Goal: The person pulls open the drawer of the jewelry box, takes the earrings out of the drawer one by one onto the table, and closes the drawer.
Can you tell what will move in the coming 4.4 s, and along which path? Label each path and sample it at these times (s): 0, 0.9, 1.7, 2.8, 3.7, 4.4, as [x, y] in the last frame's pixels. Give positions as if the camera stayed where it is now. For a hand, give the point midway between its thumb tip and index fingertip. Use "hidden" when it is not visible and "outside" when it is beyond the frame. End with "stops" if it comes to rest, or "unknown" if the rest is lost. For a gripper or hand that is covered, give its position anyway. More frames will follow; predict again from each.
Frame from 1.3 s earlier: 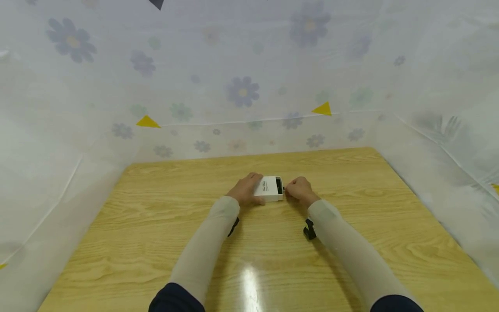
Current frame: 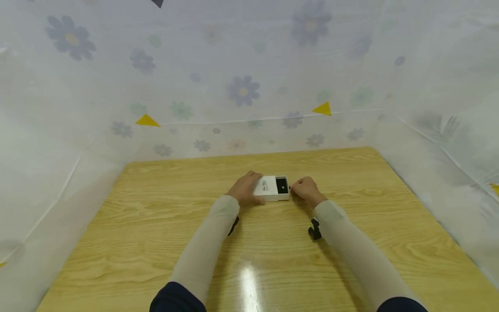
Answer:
left hand: [267, 188] [267, 188] [268, 186] [287, 186] stops
right hand: [295, 189] [308, 189] [308, 182] [299, 188] stops

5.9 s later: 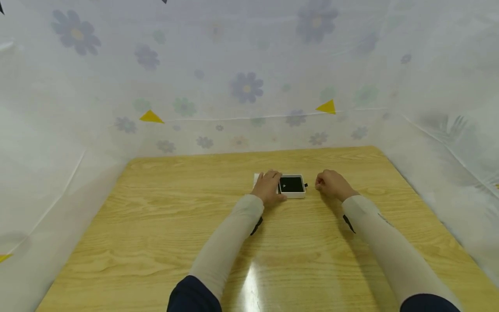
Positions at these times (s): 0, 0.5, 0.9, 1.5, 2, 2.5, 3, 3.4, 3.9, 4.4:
small silver stud earring: [285, 185] [285, 185] [284, 185] [284, 186] [286, 184] [288, 181] [289, 178] [308, 174] [325, 183] hidden
right hand: [319, 187] [309, 179] [287, 185] [286, 188] [287, 185] [287, 186] [291, 180] [311, 174] [330, 181] [328, 186]

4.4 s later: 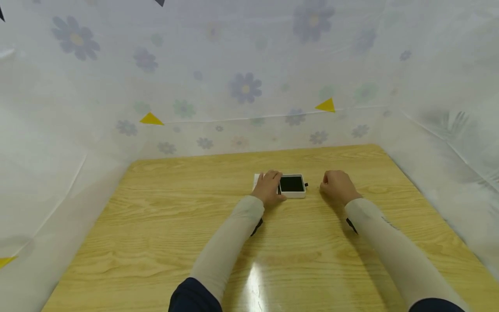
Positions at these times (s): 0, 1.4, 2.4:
left hand: [287, 185] [287, 185] [259, 184]
right hand: [328, 185] [330, 184] [300, 183]

